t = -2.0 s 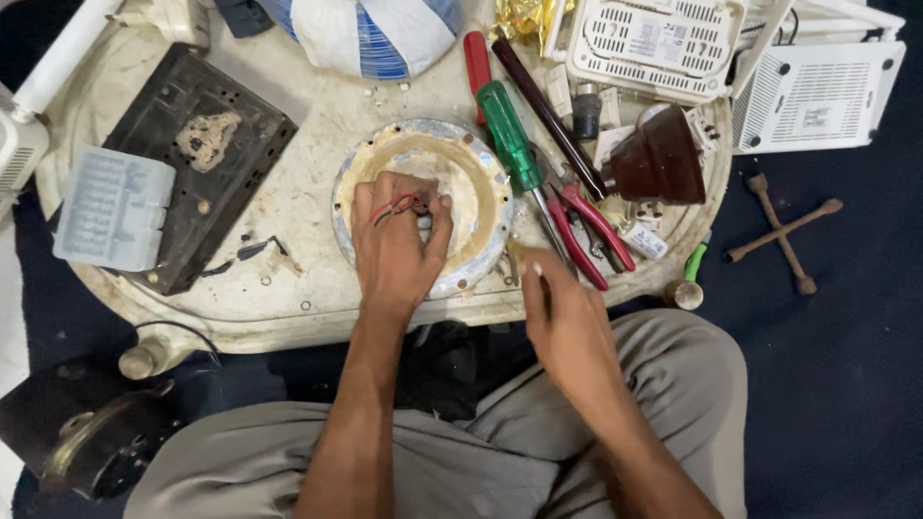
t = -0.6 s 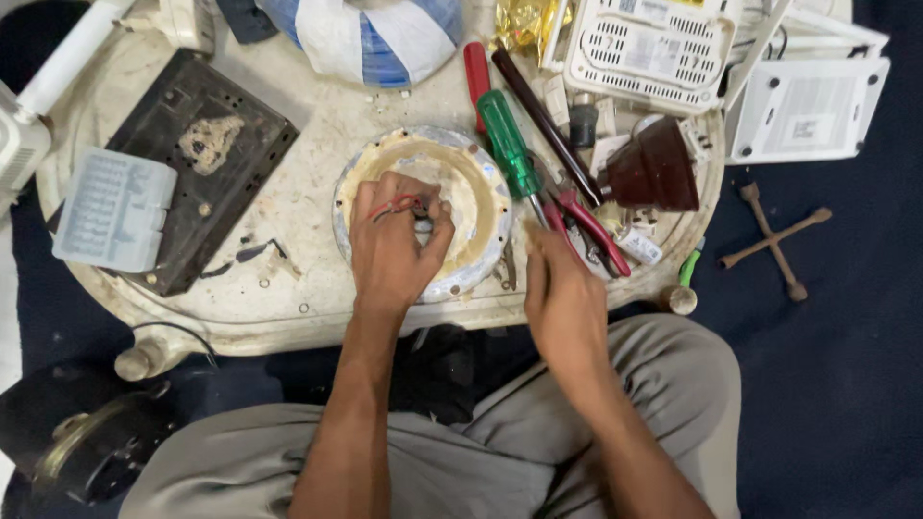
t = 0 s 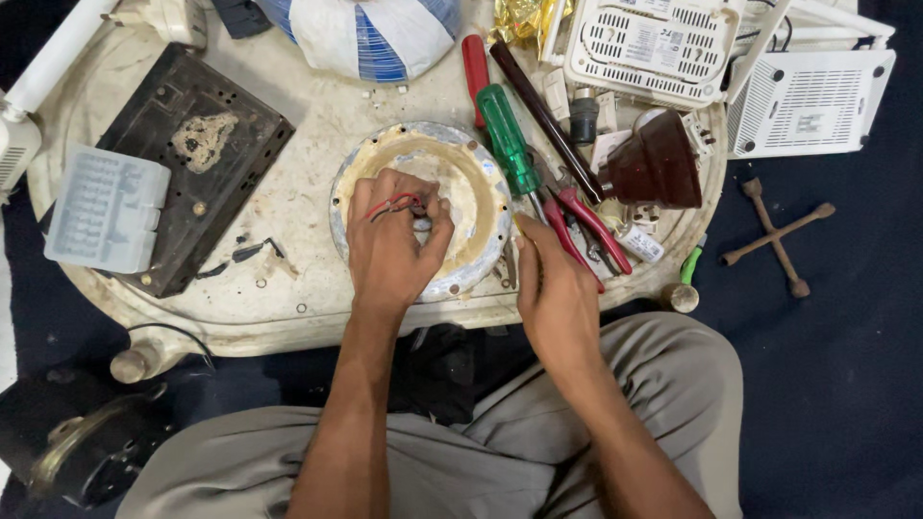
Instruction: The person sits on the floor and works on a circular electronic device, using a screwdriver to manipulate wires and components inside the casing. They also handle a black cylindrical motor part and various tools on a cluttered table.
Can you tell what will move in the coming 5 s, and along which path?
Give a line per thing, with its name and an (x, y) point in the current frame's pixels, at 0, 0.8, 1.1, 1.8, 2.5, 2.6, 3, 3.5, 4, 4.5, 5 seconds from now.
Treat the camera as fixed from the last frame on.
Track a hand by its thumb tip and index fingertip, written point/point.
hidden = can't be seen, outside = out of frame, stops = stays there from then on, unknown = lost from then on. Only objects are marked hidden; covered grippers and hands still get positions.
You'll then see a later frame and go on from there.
small yellow screwdriver: (518, 235) (518, 227) (516, 221) (510, 205) (519, 212) (512, 197) (505, 195) (511, 202) (516, 215) (516, 197) (519, 225)
left hand: (443, 208)/(435, 197) (444, 206)/(436, 199) (443, 206)/(435, 197) (442, 208)/(433, 205) (446, 210)/(438, 202) (446, 208)/(438, 200) (445, 209)/(437, 204) (445, 208)/(437, 200) (446, 209)/(438, 202) (447, 215)/(439, 204) (440, 184)/(440, 173)
right hand: (524, 243)/(523, 219) (521, 236)/(517, 211) (518, 229)/(516, 204) (517, 218)/(515, 194) (527, 228)/(523, 206) (519, 214)/(516, 189) (512, 217)/(510, 192) (518, 213)/(516, 188) (524, 224)/(520, 202) (524, 217)/(522, 191) (524, 236)/(521, 208)

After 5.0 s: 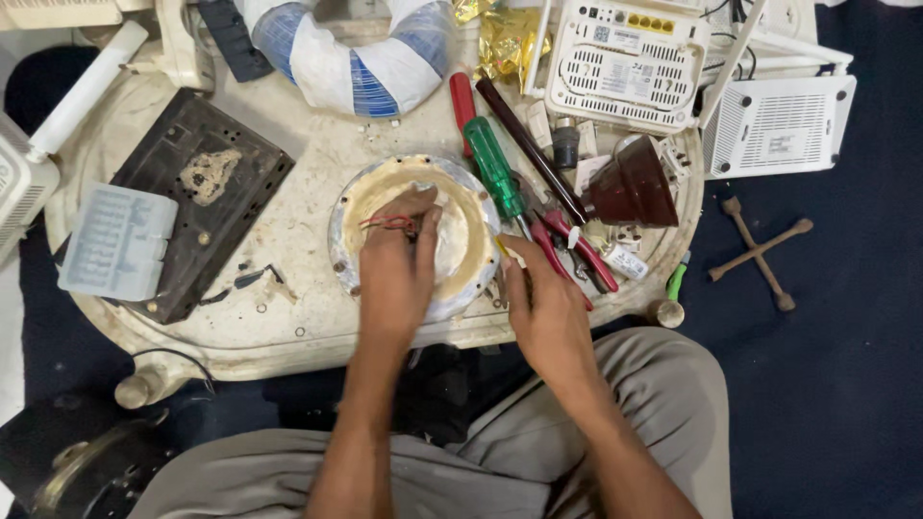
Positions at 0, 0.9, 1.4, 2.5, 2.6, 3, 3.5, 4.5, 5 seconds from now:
left hand: (430, 213)/(430, 203) (432, 229)/(440, 235) (427, 225)/(437, 229) stops
right hand: (510, 261)/(507, 234) (509, 270)/(502, 243) (505, 266)/(502, 236) (500, 271)/(499, 244) (505, 275)/(502, 249) (509, 285)/(503, 256) (514, 284)/(508, 252) stops

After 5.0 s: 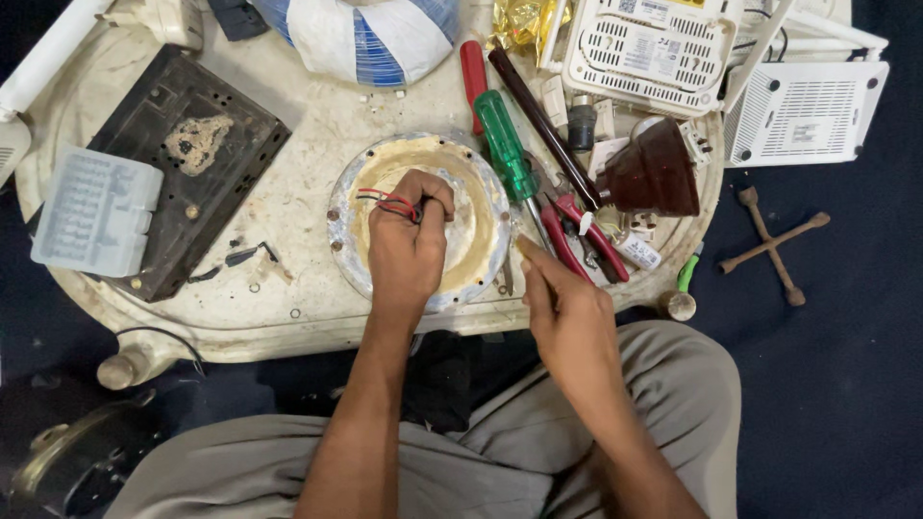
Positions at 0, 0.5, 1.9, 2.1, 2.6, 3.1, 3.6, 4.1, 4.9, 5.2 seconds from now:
small yellow screwdriver: (519, 251) (523, 249) (511, 229) (512, 235) (507, 213) (509, 216) (513, 222) (499, 207) (500, 206) (485, 199)
left hand: (433, 205)/(444, 209) (436, 205)/(445, 210) (430, 177)/(428, 171) (432, 176)/(430, 169) (437, 175)/(438, 173) (444, 178)/(443, 173) (445, 179)/(446, 178) (444, 179)/(449, 180) (446, 178)/(455, 185) (445, 176)/(457, 185)
right hand: (532, 271)/(529, 241) (529, 265)/(525, 235) (523, 263)/(519, 233) (519, 255)/(515, 224) (511, 231)/(508, 206) (515, 235)/(511, 209) (518, 241)/(515, 219) (502, 220)/(498, 195) (512, 219)/(508, 194) (494, 208)/(492, 186)

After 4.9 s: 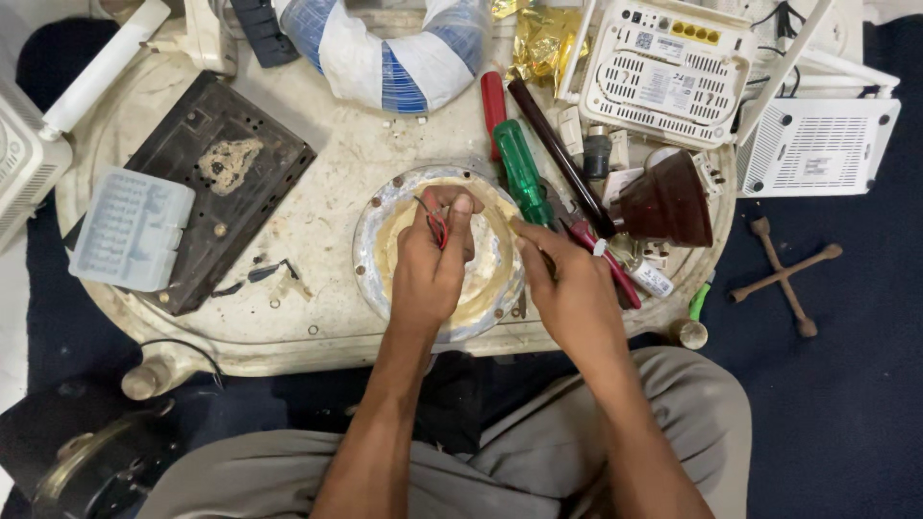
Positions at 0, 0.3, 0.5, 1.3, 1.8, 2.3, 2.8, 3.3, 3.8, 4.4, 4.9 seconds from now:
small yellow screwdriver: (516, 228) (501, 221) (517, 236) (546, 284) (532, 250) (531, 255) (534, 261) (531, 271) (529, 279) (526, 263) (539, 238)
left hand: (466, 200)/(473, 207) (465, 199)/(475, 207) (466, 202)/(476, 210) (465, 196)/(473, 205) (452, 194)/(462, 196) (452, 196)/(462, 197) (451, 194)/(461, 197) (446, 190)/(456, 189) stops
right hand: (527, 242)/(524, 217) (510, 230)/(509, 209) (523, 251)/(519, 229) (554, 292)/(546, 270) (534, 271)/(534, 246) (535, 270)/(529, 241) (543, 286)/(542, 260) (540, 282)/(537, 254) (541, 305)/(536, 276) (536, 287)/(535, 259) (543, 258)/(535, 239)

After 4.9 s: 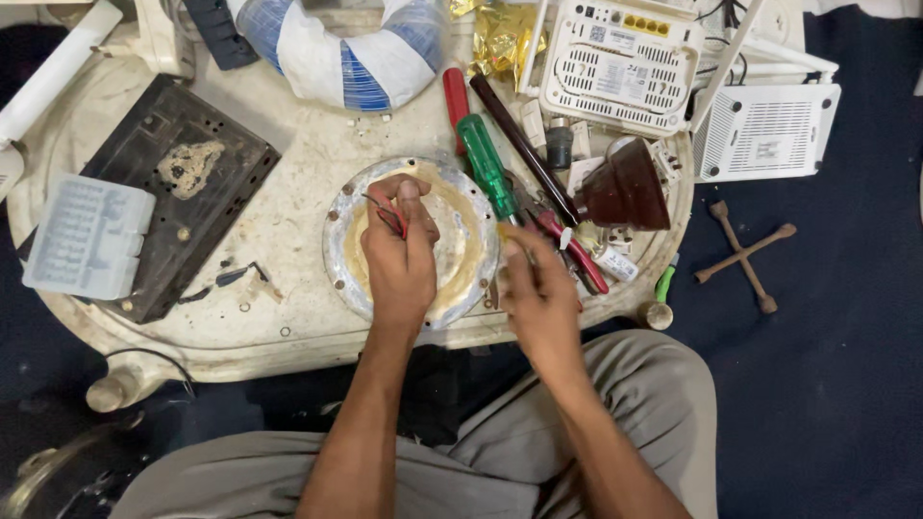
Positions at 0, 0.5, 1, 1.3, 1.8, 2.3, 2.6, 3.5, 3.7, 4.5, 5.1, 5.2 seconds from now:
small yellow screwdriver: (508, 234) (497, 254) (493, 248) (487, 229) (497, 257) (497, 266) (497, 264) (490, 248) (497, 263) (497, 272) (495, 249) (498, 258)
left hand: (412, 191)/(423, 190) (413, 190)/(426, 194) (420, 194)/(434, 199) (423, 192)/(439, 204) (411, 188)/(423, 195) (394, 186)/(406, 183) (403, 185)/(416, 187) (414, 189)/(429, 200) (418, 190)/(433, 204) (396, 213)/(401, 192) (402, 218)/(415, 204) (401, 216)/(413, 201)
right hand: (512, 253)/(504, 235) (508, 273)/(506, 255) (501, 260)/(498, 244) (493, 246)/(490, 229) (509, 272)/(507, 252) (499, 277)/(501, 258) (500, 279)/(502, 260) (495, 263)/(496, 246) (501, 277)/(502, 256) (501, 286)/(503, 265) (494, 261)/(496, 246) (494, 265)/(495, 250)

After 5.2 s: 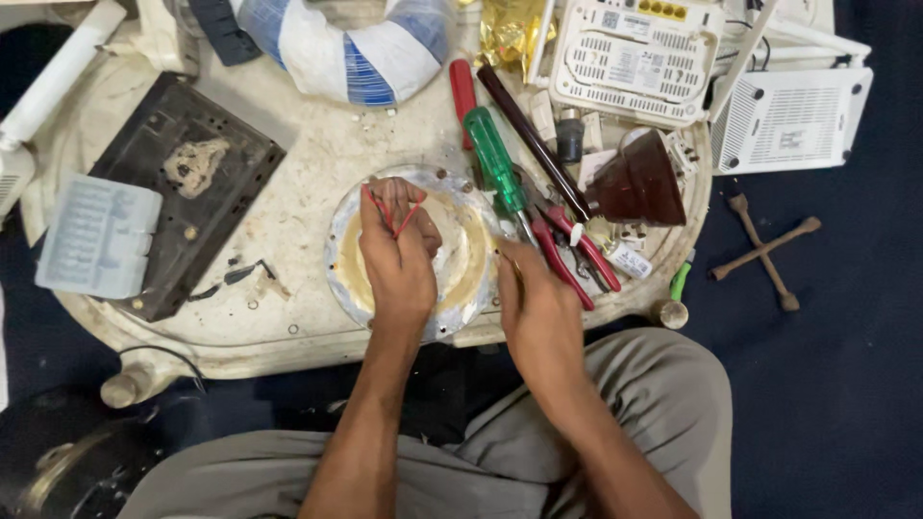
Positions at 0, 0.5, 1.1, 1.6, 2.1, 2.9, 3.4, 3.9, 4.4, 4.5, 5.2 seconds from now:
small yellow screwdriver: (503, 251) (503, 258) (498, 249) (495, 248) (487, 234) (465, 231) (475, 223) (481, 225) (499, 276) (497, 266) (491, 260)
left hand: (403, 208)/(415, 192) (401, 206)/(412, 193) (406, 201)/(419, 196) (409, 194)/(424, 202) (408, 187)/(424, 204) (411, 190)/(426, 205) (409, 189)/(429, 202) (411, 193)/(426, 206) (407, 196)/(421, 203) (405, 193)/(419, 205) (391, 204)/(400, 200)
right hand: (499, 258)/(500, 243) (505, 272)/(507, 255) (500, 263)/(500, 245) (503, 263)/(491, 251) (495, 249)/(486, 243) (473, 243)/(463, 235) (483, 241)/(476, 230) (487, 239)/(483, 232) (515, 287)/(503, 285) (511, 279)/(500, 272) (497, 278)/(487, 266)

